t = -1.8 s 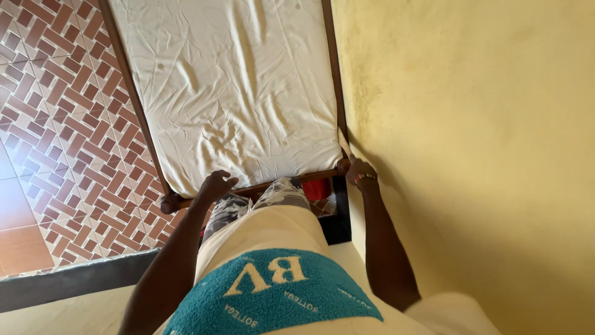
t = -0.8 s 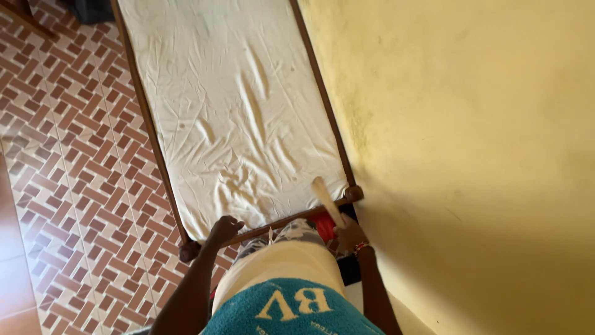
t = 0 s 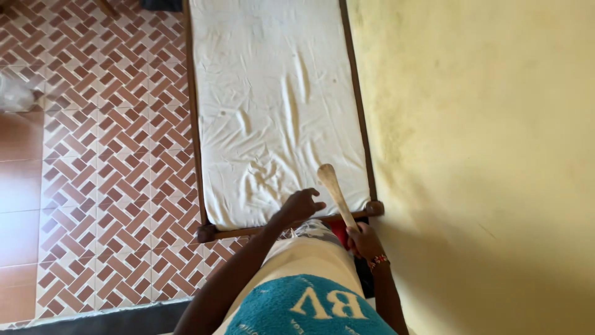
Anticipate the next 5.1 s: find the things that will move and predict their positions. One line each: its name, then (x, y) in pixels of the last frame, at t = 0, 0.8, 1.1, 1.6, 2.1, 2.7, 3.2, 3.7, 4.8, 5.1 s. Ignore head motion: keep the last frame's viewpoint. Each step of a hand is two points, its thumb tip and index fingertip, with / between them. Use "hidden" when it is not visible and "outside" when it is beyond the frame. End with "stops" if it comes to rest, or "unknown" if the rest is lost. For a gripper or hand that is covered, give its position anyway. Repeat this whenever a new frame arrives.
wooden spoon: (338, 198) (368, 225) (350, 215) (361, 178) (354, 120) (362, 79) (363, 84) (361, 92) (367, 170) (371, 190)
left hand: (323, 205)/(314, 194) (225, 242)/(218, 241) (271, 229)/(265, 228) (237, 235)/(232, 245) (258, 219)/(249, 216) (251, 230)/(247, 231) (259, 217)/(250, 215) (248, 240)/(244, 243) (250, 230)/(243, 227) (233, 231)/(229, 237)
right hand: (347, 227)/(347, 233) (370, 252)/(370, 256) (356, 241)/(357, 246) (364, 209)/(370, 201) (361, 150)/(362, 134) (362, 112)/(369, 94) (360, 97)/(363, 99) (362, 117)/(367, 106) (371, 189)/(373, 189) (371, 212)/(376, 210)

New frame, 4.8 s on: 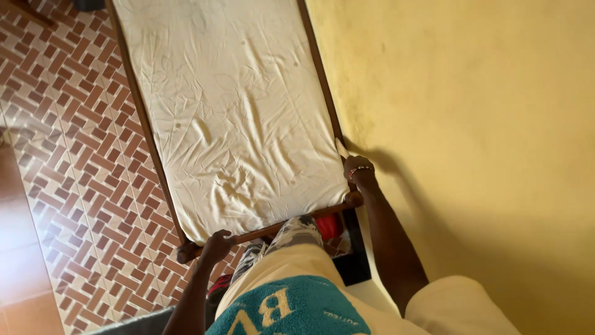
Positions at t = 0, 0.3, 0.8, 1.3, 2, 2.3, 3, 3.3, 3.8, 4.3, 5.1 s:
wooden spoon: (342, 150) (350, 170) (369, 180) (321, 197) (324, 175) (324, 183) (333, 199) (343, 199) (335, 183) (336, 185) (347, 152)
left hand: (236, 239)/(230, 235) (220, 243)/(220, 247) (224, 260)/(223, 262) (235, 243)/(232, 247) (227, 241)/(228, 245) (225, 235)/(231, 240) (225, 213)/(226, 215) (227, 243)/(217, 246) (223, 237)/(225, 241) (209, 221)/(233, 222) (251, 242)/(237, 240)
right hand: (349, 170)/(352, 168) (353, 194)/(358, 190) (370, 201)/(375, 198) (337, 227)/(341, 231) (336, 215)/(345, 217) (330, 221)/(340, 235) (336, 234)/(340, 240) (334, 231)/(341, 241) (339, 220)/(342, 223) (347, 216)/(346, 223) (356, 184)/(361, 166)

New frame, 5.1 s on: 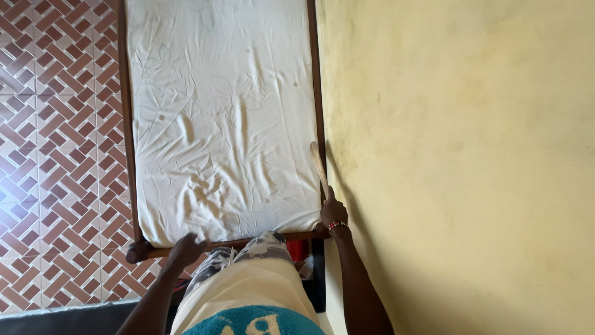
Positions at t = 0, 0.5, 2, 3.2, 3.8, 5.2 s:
wooden spoon: (321, 170) (320, 145) (316, 150) (315, 152) (315, 169) (315, 126)
left hand: (209, 241)/(196, 236) (207, 242)/(205, 243) (202, 219)/(203, 224) (190, 230)/(185, 236) (212, 220)/(206, 217) (202, 210)/(196, 211)
right hand: (324, 202)/(331, 186) (324, 175)/(330, 158) (320, 177)/(325, 164) (319, 184)/(325, 166) (319, 197)/(323, 183) (317, 158)/(324, 141)

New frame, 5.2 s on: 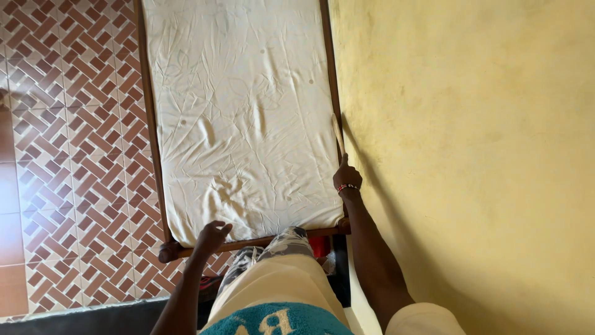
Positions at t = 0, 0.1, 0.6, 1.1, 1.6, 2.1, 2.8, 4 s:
wooden spoon: (339, 138) (339, 139) (333, 135) (338, 160) (335, 173) (344, 184) (352, 224) (220, 224)
left hand: (231, 225)/(224, 224) (231, 232)/(225, 231) (190, 232)/(200, 234) (190, 208)/(199, 215) (234, 228)/(224, 225) (237, 219)/(235, 223) (175, 221)/(198, 222) (228, 242)/(219, 234)
right hand: (342, 170)/(348, 153) (341, 170)/(347, 153) (335, 159)/(338, 150) (341, 181)/(345, 173) (335, 199)/(340, 190) (349, 211)/(354, 198) (349, 248)/(358, 234) (241, 245)/(235, 231)

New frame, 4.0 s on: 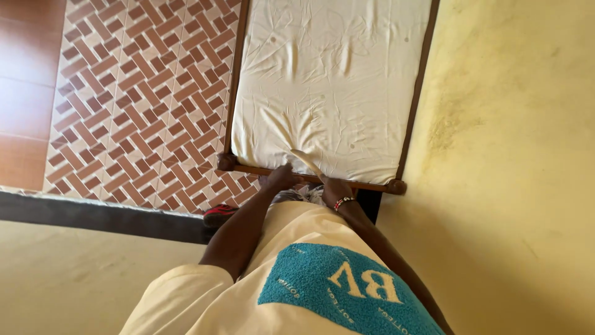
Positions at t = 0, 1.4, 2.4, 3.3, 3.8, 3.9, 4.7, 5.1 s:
wooden spoon: (309, 164) (286, 104) (278, 117) (274, 151) (279, 155) (278, 156) (281, 158) (270, 161)
left hand: (303, 182)/(291, 172) (293, 124)/(297, 117) (286, 135)/(286, 120) (288, 169)/(289, 158) (294, 175)/(295, 165) (293, 174)/(294, 162) (286, 173)/(293, 166) (279, 174)/(282, 161)
right hand: (327, 189)/(320, 175) (291, 131)/(294, 112) (287, 151)/(288, 130) (287, 172)/(287, 159) (291, 176)/(292, 169) (291, 172)/(290, 164) (284, 180)/(288, 175) (281, 174)/(280, 171)

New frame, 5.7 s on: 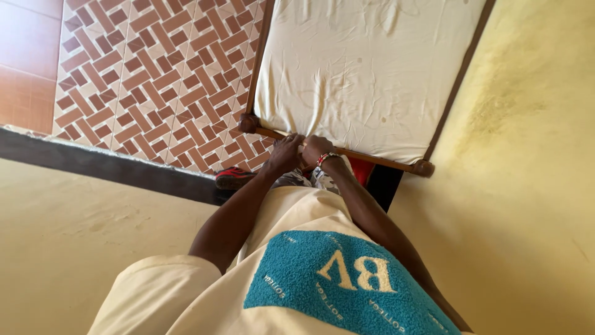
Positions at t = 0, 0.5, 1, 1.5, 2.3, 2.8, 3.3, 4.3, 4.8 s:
wooden spoon: (299, 140) (300, 136) (306, 139) (304, 135) (312, 138) (313, 148) (315, 158) (323, 145) (328, 143)
left hand: (304, 154)/(306, 138) (312, 154)/(312, 136) (317, 159)/(316, 139) (318, 154)/(317, 137) (323, 151)/(322, 139) (319, 151)/(319, 138) (324, 154)/(324, 136) (327, 163)/(326, 142) (326, 166)/(330, 144)
right hand: (302, 150)/(305, 146) (307, 151)/(311, 148) (311, 151)/(312, 149) (322, 148)/(319, 141) (325, 145)/(328, 147) (321, 149)/(324, 149) (321, 163)/(324, 162) (326, 145)/(335, 148) (334, 142)/(341, 141)

